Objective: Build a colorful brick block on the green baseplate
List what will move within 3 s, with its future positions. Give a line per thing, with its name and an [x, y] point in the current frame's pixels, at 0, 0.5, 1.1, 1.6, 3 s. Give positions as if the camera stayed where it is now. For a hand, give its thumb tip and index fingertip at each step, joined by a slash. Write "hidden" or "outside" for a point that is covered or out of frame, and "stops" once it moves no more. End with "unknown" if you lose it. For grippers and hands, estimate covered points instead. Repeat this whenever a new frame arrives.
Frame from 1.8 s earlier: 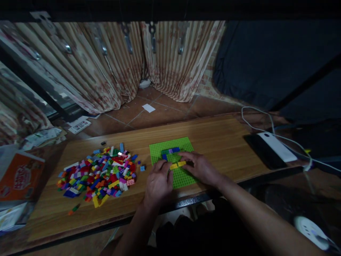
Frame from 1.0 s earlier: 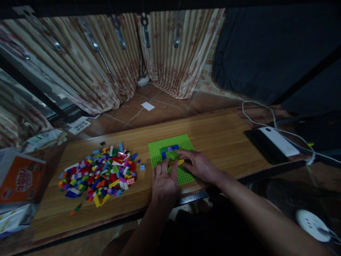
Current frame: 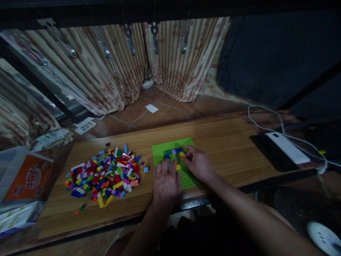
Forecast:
left hand: [177, 172]/[175, 160] [173, 162]/[178, 151] [175, 167]/[182, 155] [176, 167]/[182, 155] [171, 165]/[174, 151]

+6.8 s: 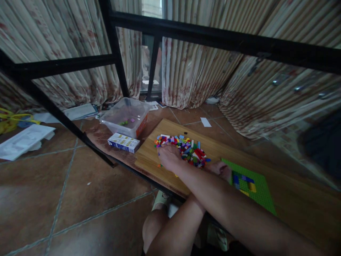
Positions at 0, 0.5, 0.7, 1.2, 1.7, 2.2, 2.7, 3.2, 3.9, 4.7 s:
dark blue brick: hidden [234, 157] [274, 196] [256, 191] [258, 193] [258, 194] [256, 194] stops
left hand: [229, 170]/[230, 175] [246, 185]/[249, 187] [244, 184]/[247, 185] [254, 195]/[253, 191] [256, 200]/[253, 196] [254, 199]/[253, 197] [256, 199]/[253, 199] [255, 198]/[254, 195] [254, 198]/[253, 199] [264, 213]/[262, 196]
right hand: [162, 155]/[161, 156] [235, 161]/[227, 156] [273, 194]/[268, 189] [257, 196]/[258, 186] [261, 193]/[258, 191] [260, 193]/[257, 193] [259, 196]/[255, 193] [255, 194]/[255, 190] [253, 194]/[258, 196] [279, 178]/[276, 185]

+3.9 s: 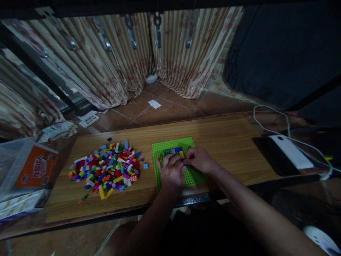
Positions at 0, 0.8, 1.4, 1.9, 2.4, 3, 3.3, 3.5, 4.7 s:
small light blue square brick: [145, 166] [145, 166] [145, 166] [145, 166] [145, 166] [147, 167] [177, 154] [185, 160] [182, 165]
left hand: [184, 167]/[185, 168] [191, 177]/[187, 162] [189, 178]/[184, 160] [177, 176]/[180, 169] [205, 197]/[201, 193] [196, 197]/[197, 196] [158, 169]/[161, 167] [157, 161]/[160, 159] [179, 170]/[179, 163]
right hand: [185, 162]/[187, 163] [186, 143]/[192, 147] [186, 142]/[192, 144] [174, 147]/[177, 150] [140, 184]/[139, 186] [146, 172]/[144, 170] [174, 158]/[172, 156] [184, 162]/[183, 160] [186, 163]/[188, 165]

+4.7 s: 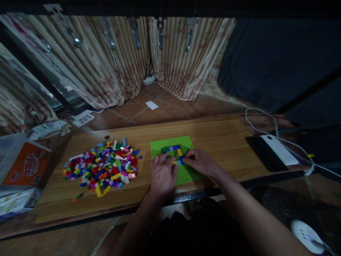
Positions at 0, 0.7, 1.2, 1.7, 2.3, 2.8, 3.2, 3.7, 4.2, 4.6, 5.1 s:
long red brick: hidden hidden hidden hidden hidden hidden hidden hidden [119, 145] [163, 150] [167, 152]
left hand: [176, 166]/[176, 160] [178, 165]/[178, 163] [178, 165]/[178, 164] [179, 167]/[179, 163] [164, 160]/[163, 149] [163, 160]/[161, 148] [113, 156]/[116, 149] [114, 161]/[123, 154] [118, 150]/[120, 149] [161, 150]/[159, 162] [157, 148]/[158, 156]
right hand: [183, 159]/[185, 162] [181, 159]/[183, 161] [182, 160]/[182, 161] [183, 156]/[184, 161] [182, 154]/[179, 154] [182, 153]/[182, 153] [179, 152]/[181, 151] [174, 155]/[176, 150] [177, 147]/[177, 145] [170, 154]/[165, 149] [171, 151]/[169, 152]

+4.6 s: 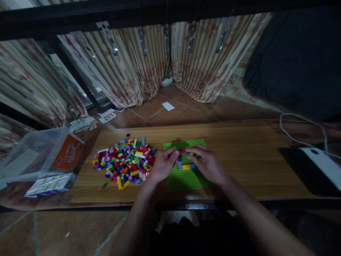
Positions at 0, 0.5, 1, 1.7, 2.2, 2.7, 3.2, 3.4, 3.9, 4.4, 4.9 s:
left hand: [180, 152]/[177, 163] [175, 150]/[176, 158] [177, 153]/[177, 150] [178, 154]/[177, 150] [176, 154]/[176, 151] [178, 153]/[176, 151] [179, 154]/[175, 150] [179, 153]/[175, 150] [178, 154]/[175, 150] [173, 150]/[174, 146] [111, 144]/[115, 144]
right hand: [189, 157]/[184, 152] [190, 155]/[187, 155] [188, 154]/[186, 152] [189, 155]/[186, 151] [187, 154]/[183, 155] [188, 154]/[184, 152] [191, 151]/[188, 149] [191, 151]/[188, 149] [191, 151]/[188, 151] [195, 143]/[193, 144] [161, 173]/[158, 172]

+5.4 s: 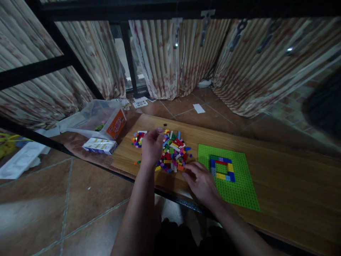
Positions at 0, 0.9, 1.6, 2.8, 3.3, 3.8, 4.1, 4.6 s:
long red brick: hidden hidden [215, 153] [222, 169] stops
left hand: [164, 134]/[166, 133] [177, 146]/[182, 145] [220, 155]/[214, 151] [221, 168]/[221, 169] [221, 168]/[217, 172] [218, 170]/[218, 175] [215, 168]/[216, 168] [213, 168]/[213, 166]
right hand: [185, 172]/[182, 169] [199, 168]/[194, 167] [222, 159]/[216, 157] [226, 171]/[223, 168] [231, 170]/[226, 170] [230, 171]/[227, 171] stops

